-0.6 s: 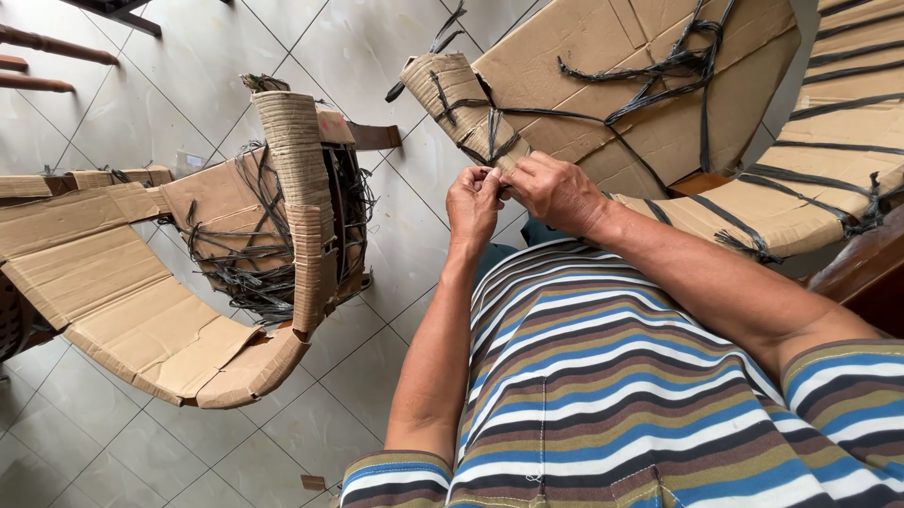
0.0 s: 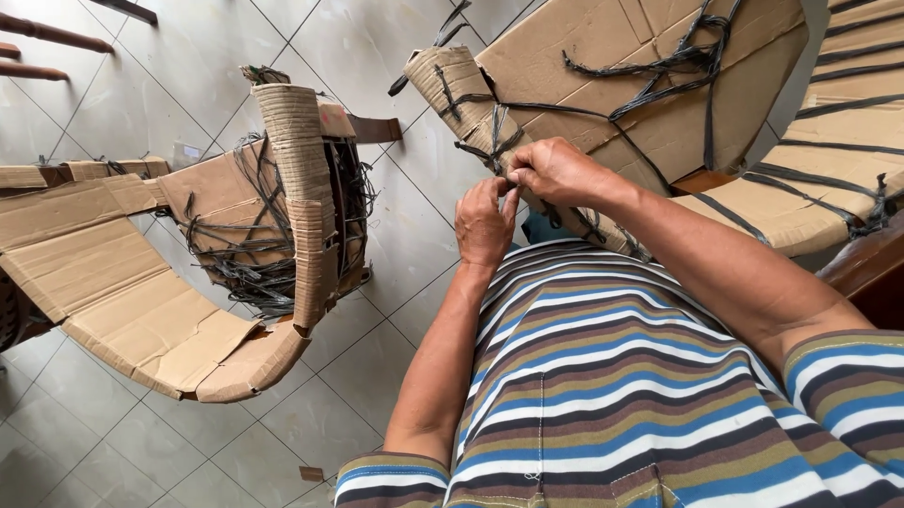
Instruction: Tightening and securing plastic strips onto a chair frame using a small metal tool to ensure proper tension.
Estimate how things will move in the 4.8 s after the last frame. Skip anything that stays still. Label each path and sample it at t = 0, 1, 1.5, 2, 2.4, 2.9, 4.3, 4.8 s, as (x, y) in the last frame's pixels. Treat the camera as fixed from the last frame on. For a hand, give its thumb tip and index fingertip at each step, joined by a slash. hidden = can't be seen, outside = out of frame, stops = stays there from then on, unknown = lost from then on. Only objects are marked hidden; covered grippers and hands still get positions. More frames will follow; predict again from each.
black plastic tying strip: (507, 178) (521, 170) (517, 168) (511, 162) stops
left hand: (518, 189)/(509, 188) (499, 187)/(503, 191) (515, 171)/(515, 169) (520, 171)/(521, 169) (518, 171)/(519, 168) (506, 169)/(501, 157) (509, 181)/(492, 159) (516, 183)/(506, 161)
right hand: (513, 179)/(519, 185) (546, 143)/(550, 149) (527, 165)/(534, 171) (522, 154)/(514, 153) (521, 167)/(520, 169) (518, 170)/(524, 169) (516, 170)/(509, 169) (522, 163)/(521, 157)

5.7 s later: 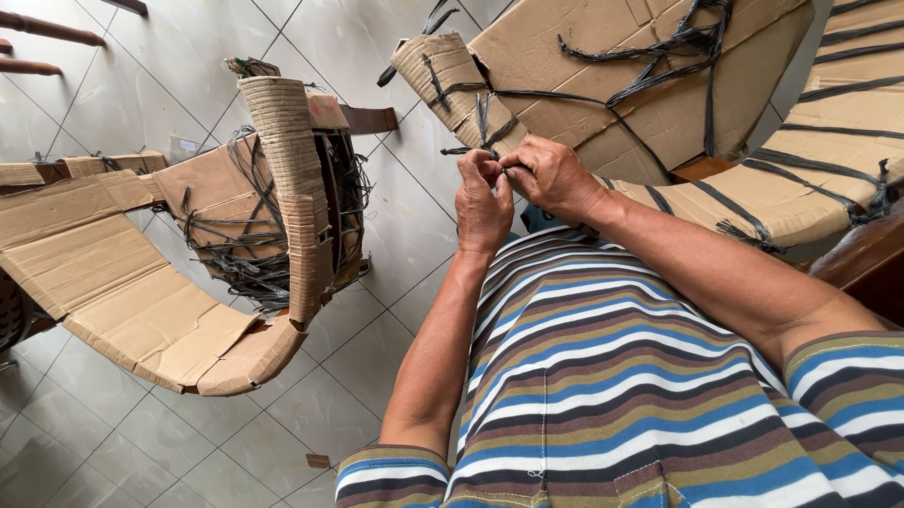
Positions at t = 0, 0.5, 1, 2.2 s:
left hand: (501, 177)/(486, 155) (502, 175)/(495, 151) (498, 170)/(498, 166) (506, 172)/(505, 170)
right hand: (507, 169)/(500, 168) (511, 164)/(509, 166) (515, 168)/(517, 177) (514, 167)/(513, 172)

